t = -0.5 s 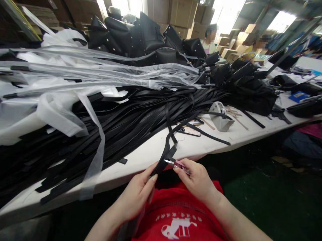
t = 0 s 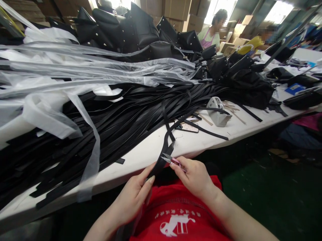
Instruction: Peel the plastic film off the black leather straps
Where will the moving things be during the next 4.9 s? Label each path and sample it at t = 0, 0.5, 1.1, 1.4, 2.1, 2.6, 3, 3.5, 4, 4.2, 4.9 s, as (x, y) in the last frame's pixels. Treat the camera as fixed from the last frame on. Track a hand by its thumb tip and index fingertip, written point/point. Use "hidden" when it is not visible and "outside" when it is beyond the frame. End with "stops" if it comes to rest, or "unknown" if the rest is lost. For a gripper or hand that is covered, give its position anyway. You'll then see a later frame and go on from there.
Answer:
black leather straps in plastic film: (159, 163) (159, 164) (157, 167) (158, 167) (158, 165) (158, 166) (157, 162) (155, 169) stops
red-handled thread snips: (173, 161) (174, 163) (170, 166) (169, 166) (170, 161) (170, 162) (176, 153) (167, 164) stops
right hand: (173, 164)/(175, 167) (175, 169)/(178, 173) (169, 171)/(175, 174) (168, 171)/(173, 175) (170, 165)/(173, 168) (169, 165)/(173, 169) (177, 158)/(179, 166) (167, 168)/(172, 171) (168, 167)/(174, 171) stops

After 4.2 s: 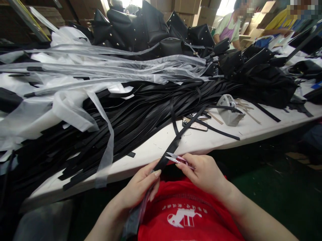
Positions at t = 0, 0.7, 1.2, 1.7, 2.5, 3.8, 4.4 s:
right hand: (178, 164)/(183, 167) (179, 162)/(182, 166) (178, 164)/(180, 164) (177, 165)/(179, 164) (185, 160)/(182, 154) (181, 163)/(181, 160) (180, 165)/(180, 162)

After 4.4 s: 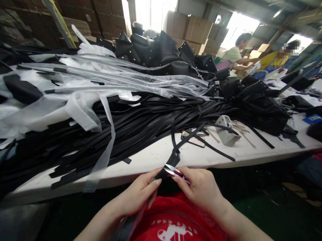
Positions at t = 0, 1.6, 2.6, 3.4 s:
black leather straps in plastic film: (163, 173) (166, 157) (134, 174) (179, 133)
left hand: (163, 179)/(168, 170) (158, 157)/(160, 164) (129, 179)/(133, 200) (171, 137)/(169, 157)
right hand: (175, 177)/(176, 175) (198, 128)/(196, 137) (131, 148)/(121, 163) (190, 99)/(176, 127)

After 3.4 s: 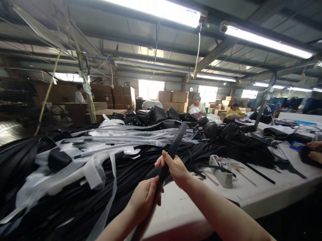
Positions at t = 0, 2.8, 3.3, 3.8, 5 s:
translucent plastic film strip: hidden hidden (60, 233) outside outside

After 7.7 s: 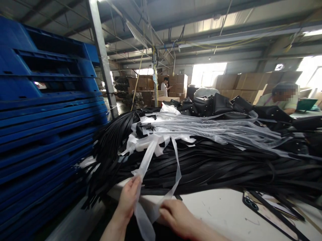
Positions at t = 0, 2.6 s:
translucent plastic film strip: (143, 224) (78, 198)
long translucent plastic film strip: (178, 177) (185, 167)
translucent plastic film strip: (147, 159) (111, 187)
left hand: (143, 178)/(142, 177) (81, 179)/(80, 191)
right hand: (160, 213)/(159, 218) (144, 136)/(147, 138)

